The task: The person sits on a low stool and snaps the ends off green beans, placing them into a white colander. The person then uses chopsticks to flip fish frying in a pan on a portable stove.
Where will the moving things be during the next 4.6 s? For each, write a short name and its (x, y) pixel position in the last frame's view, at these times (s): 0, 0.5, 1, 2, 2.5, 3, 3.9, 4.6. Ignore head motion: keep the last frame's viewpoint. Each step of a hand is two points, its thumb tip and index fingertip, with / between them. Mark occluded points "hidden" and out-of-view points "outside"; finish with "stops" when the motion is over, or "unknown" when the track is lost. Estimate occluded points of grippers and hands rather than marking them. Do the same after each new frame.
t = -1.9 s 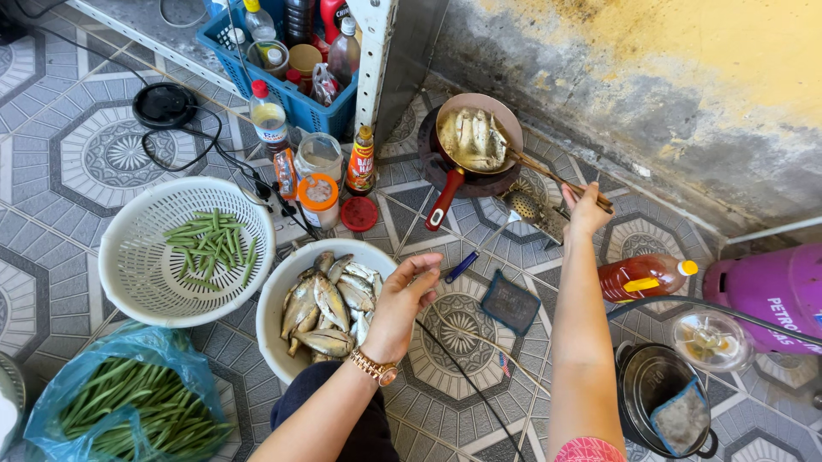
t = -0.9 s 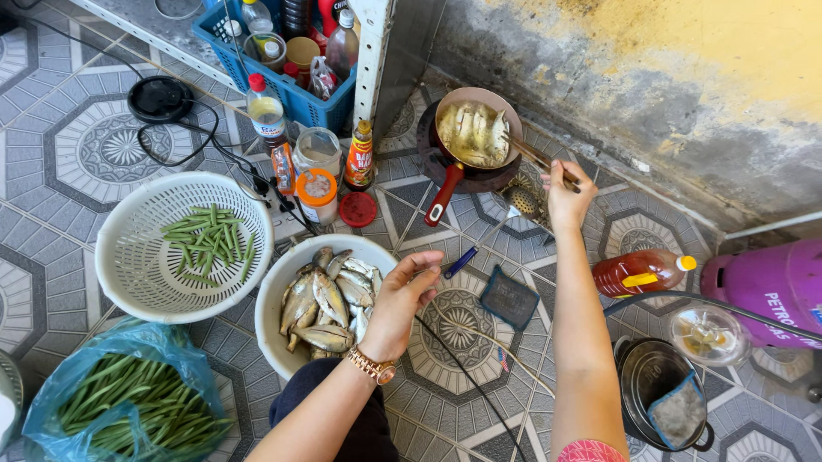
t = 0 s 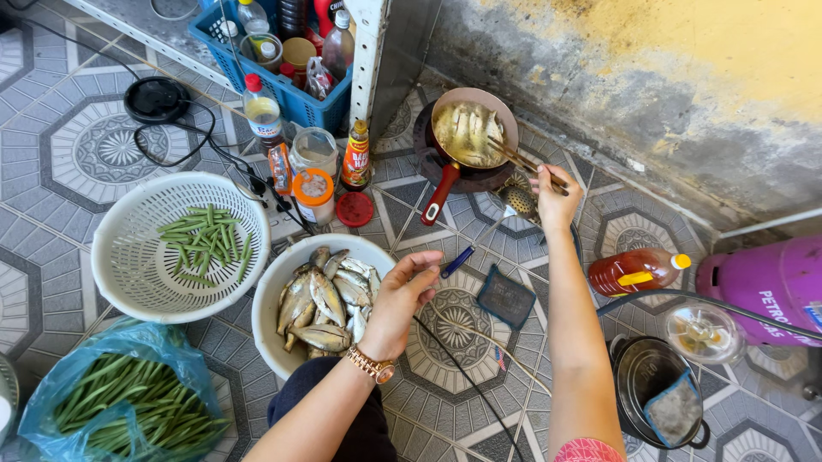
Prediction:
pair of long wooden chopsticks: (527, 164) (532, 163) (505, 172) (534, 178) (512, 169) (507, 165) (490, 176) (499, 172)
right hand: (542, 167)/(539, 167) (554, 168)/(549, 170) (517, 176)/(514, 172) (562, 190)/(556, 190) (531, 180)/(527, 178) (527, 175)/(523, 174) (492, 184)/(492, 179) (514, 185)/(512, 180)

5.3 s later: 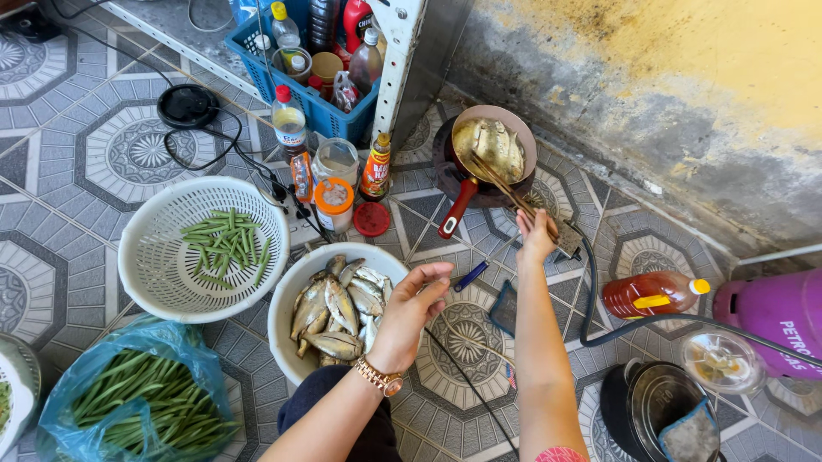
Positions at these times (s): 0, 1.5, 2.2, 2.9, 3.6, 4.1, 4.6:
pair of long wooden chopsticks: (511, 195) (506, 188) (511, 222) (550, 222) (465, 236) (460, 229) (457, 225)
black stove control knob: (577, 255) (577, 255) (577, 255) (577, 255) (577, 255) (549, 230) (548, 222)
left hand: (442, 284)/(450, 271) (445, 287)/(453, 273) (456, 294)/(464, 278) (531, 257)/(526, 243) (482, 279)/(486, 279) (481, 271)/(482, 272) (480, 267)/(480, 268)
right hand: (543, 208)/(536, 208) (530, 193)/(525, 191) (544, 253)/(535, 249) (575, 300)/(562, 281) (552, 292)/(547, 289) (541, 234)/(533, 240) (535, 229)/(535, 228)

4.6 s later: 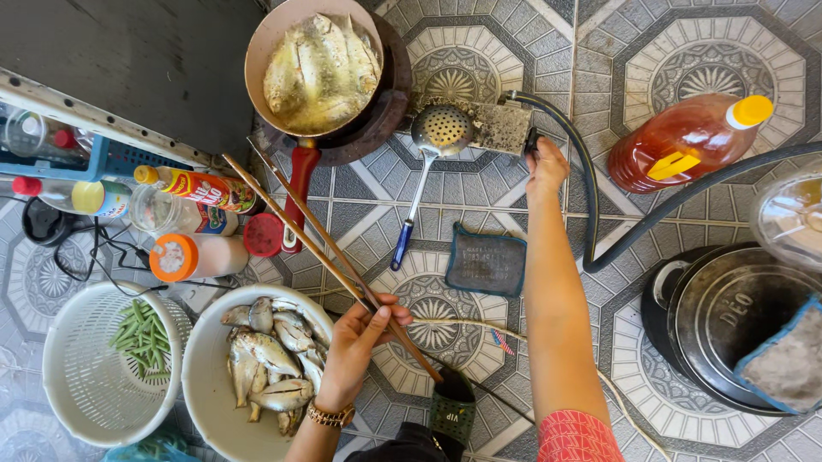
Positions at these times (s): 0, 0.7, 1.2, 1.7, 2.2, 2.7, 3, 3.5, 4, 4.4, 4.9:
pair of long wooden chopsticks: (334, 261) (332, 257) (331, 257) (348, 309) (456, 276) (411, 212) (419, 206) (422, 202) (404, 193) (383, 191) (384, 190)
black stove control knob: (532, 141) (523, 143) (450, 323) stops
small pale fried fish: (334, 58) (334, 58) (334, 58) (334, 58) (334, 58) (334, 58) (334, 58) (334, 58) (348, 119) (351, 120) (354, 123)
left hand: (383, 310)/(395, 301) (383, 307)/(395, 298) (377, 309)/(391, 300) (394, 342)/(414, 329) (304, 392)/(313, 347) (228, 416)/(239, 377) (230, 424)/(229, 387) (234, 417)/(233, 383) (239, 392)/(236, 358) stops
right hand: (540, 134)/(543, 131) (532, 140)/(535, 137) (524, 168)/(528, 164) (433, 398)/(420, 359) (522, 326)/(512, 297) (433, 226)/(431, 213) (440, 218)/(441, 205) (445, 213)/(445, 202) (423, 197)/(424, 191) (394, 201)/(394, 191) (386, 200)/(388, 189)

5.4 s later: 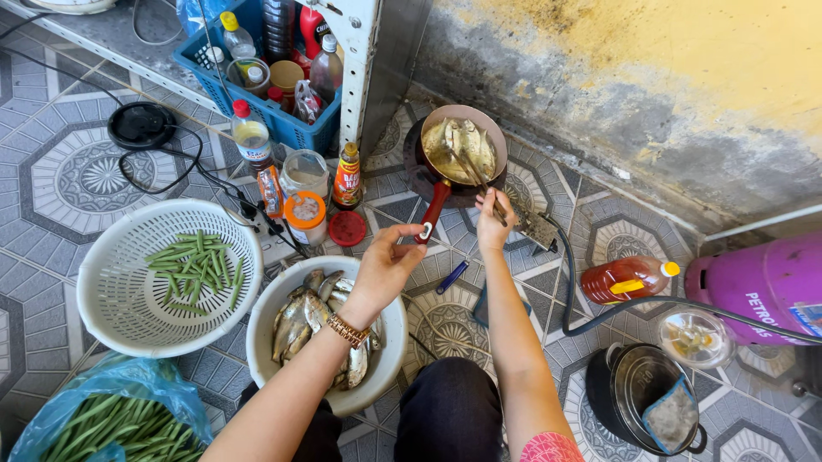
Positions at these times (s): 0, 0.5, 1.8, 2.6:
right hand: (491, 191)/(486, 190) (505, 190)/(498, 191) (512, 190)/(508, 188) (498, 183)/(495, 182)

